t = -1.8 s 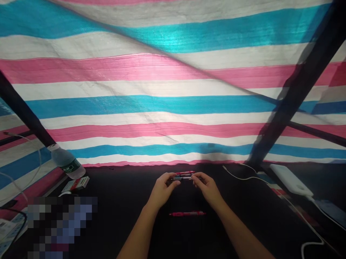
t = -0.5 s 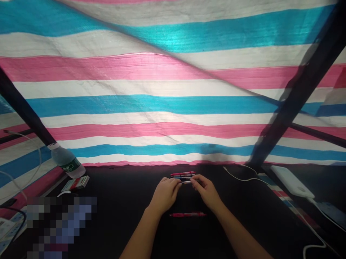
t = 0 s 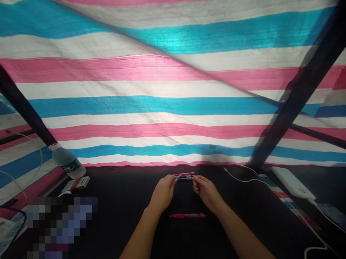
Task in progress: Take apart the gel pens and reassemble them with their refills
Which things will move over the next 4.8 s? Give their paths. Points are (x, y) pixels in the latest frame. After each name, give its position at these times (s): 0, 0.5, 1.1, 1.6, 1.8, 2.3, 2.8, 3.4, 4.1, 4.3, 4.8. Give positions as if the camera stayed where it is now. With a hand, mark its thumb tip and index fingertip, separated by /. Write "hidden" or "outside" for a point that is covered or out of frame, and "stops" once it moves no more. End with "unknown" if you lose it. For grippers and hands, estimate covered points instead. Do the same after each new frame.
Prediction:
black gel pen: (187, 178) (189, 182) (189, 183) (185, 185) (187, 179) (186, 180) (186, 182) (186, 184) (189, 183) (189, 183) (184, 184)
thin gel pen refill: (178, 178) (171, 179) (172, 182) (174, 179) (170, 177) (170, 178) (171, 178) (172, 178) (172, 178) (172, 178) (176, 176)
left hand: (177, 179)/(178, 183) (183, 180)/(184, 182) (184, 182)/(184, 182) (186, 181)/(183, 185) (181, 176)/(180, 182) (180, 176)/(179, 181) (183, 178)/(180, 182) (185, 180)/(181, 183) (185, 181)/(181, 183) (185, 180)/(182, 183) (181, 179)/(185, 179)
right hand: (194, 177)/(194, 180) (191, 181)/(192, 182) (196, 178)/(195, 179) (188, 184)/(188, 188) (191, 178)/(192, 185) (190, 178)/(190, 184) (191, 179)/(191, 184) (188, 182)/(189, 185) (198, 175)/(196, 182) (196, 176)/(194, 182) (187, 186)/(185, 188)

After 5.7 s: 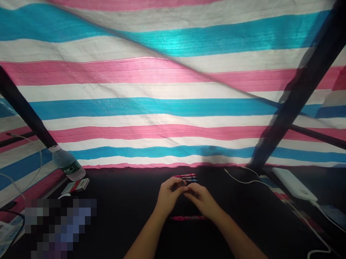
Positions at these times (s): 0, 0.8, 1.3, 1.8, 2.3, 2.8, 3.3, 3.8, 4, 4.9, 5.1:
black gel pen: (185, 186) (186, 187) (190, 191) (190, 190) (191, 194) (189, 190) (188, 189) (187, 189) (187, 189) (193, 187) (195, 185)
thin gel pen refill: (174, 182) (169, 175) (176, 179) (174, 179) (172, 179) (176, 181) (177, 182) (179, 183) (179, 185) (181, 179) (181, 175)
left hand: (187, 188)/(185, 185) (171, 175)/(166, 177) (180, 180)/(180, 178) (178, 178)/(178, 177) (177, 177)/(177, 177) (179, 178)/(180, 181) (182, 181)/(182, 179) (181, 185)/(188, 180) (179, 188)/(187, 183) (182, 186)/(186, 176) (183, 184)/(182, 176)
right hand: (185, 193)/(183, 195) (186, 192)/(184, 191) (188, 192)/(188, 195) (189, 187)/(188, 191) (190, 187)/(188, 190) (188, 189)/(186, 192) (187, 188)/(186, 191) (187, 188)/(186, 192) (186, 189)/(186, 193) (197, 181)/(191, 178) (198, 177)/(191, 176)

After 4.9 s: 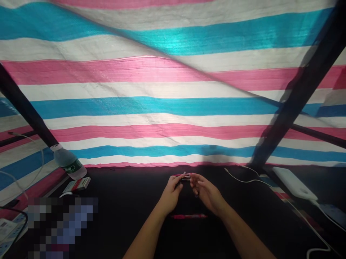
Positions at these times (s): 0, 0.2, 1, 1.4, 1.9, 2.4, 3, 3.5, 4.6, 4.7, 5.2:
black gel pen: (194, 186) (196, 184) (196, 182) (196, 182) (189, 183) (180, 180) (181, 180) (182, 181) (208, 182) stops
left hand: (183, 185)/(186, 175) (184, 183)/(182, 175) (179, 178)/(178, 176) (178, 181)/(177, 179) (184, 184)/(181, 179) (183, 182)/(183, 177) (184, 182)/(184, 177) (184, 182)/(183, 178) (176, 176)/(176, 174) stops
right hand: (197, 180)/(191, 177) (199, 176)/(192, 175) (195, 179)/(195, 176) (193, 182)/(192, 180) (189, 187)/(188, 185) (187, 187)/(187, 187) (189, 185)/(187, 188) (189, 184)/(188, 191) (220, 172)/(222, 179) (222, 171)/(221, 178) (225, 172)/(224, 184)

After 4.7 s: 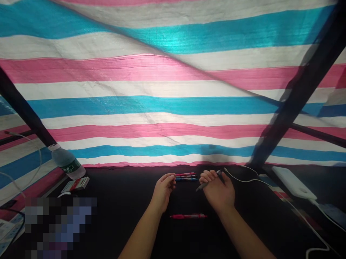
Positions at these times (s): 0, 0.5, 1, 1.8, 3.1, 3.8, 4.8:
black gel pen: (207, 182) (208, 181) (210, 182) (195, 192) (190, 209) (187, 210) (187, 210)
left hand: (175, 176)/(175, 174) (176, 176)/(176, 175) (176, 176)/(177, 176) (188, 198)/(190, 196) (187, 212)/(188, 210) (180, 185)/(181, 188) (175, 177)/(177, 183)
right hand: (221, 171)/(220, 178) (224, 172)/(223, 184) (229, 170)/(223, 184) (215, 172)/(200, 174) (195, 185)/(193, 182) (197, 175)/(196, 178) (197, 176)/(197, 181)

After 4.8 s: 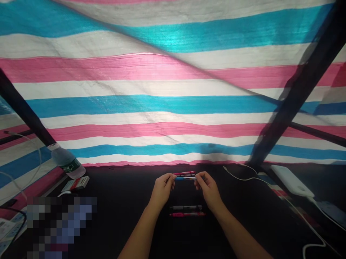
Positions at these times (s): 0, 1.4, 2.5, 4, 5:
blue gel pen: (185, 178) (185, 179) (193, 175) (187, 181) (189, 177)
left hand: (175, 175)/(176, 182) (180, 181)/(181, 183) (177, 175)/(177, 176) (183, 180)/(183, 182) (180, 176)/(180, 178)
right hand: (196, 175)/(196, 180) (197, 175)/(196, 178) (196, 176)/(196, 176) (191, 181)/(190, 179) (196, 175)/(196, 178)

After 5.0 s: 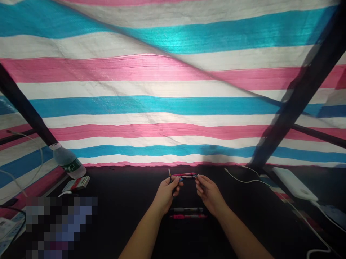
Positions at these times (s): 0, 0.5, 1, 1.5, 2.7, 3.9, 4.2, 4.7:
blue gel pen: (190, 178) (188, 182) (188, 182) (187, 186) (195, 185) (197, 197) (197, 186) (200, 179)
thin gel pen refill: (170, 177) (172, 178) (173, 178) (174, 179) (180, 176) stops
left hand: (181, 178)/(181, 180) (184, 180)/(184, 183) (184, 180)/(183, 184) (186, 183)/(185, 186) (182, 184)/(185, 175) (179, 178)/(177, 178) stops
right hand: (197, 176)/(197, 180) (190, 181)/(193, 187) (191, 180)/(195, 188) (189, 182)/(187, 187) (195, 182)/(196, 187) (195, 200)/(197, 198) (195, 187)/(195, 188) (199, 177)/(197, 177)

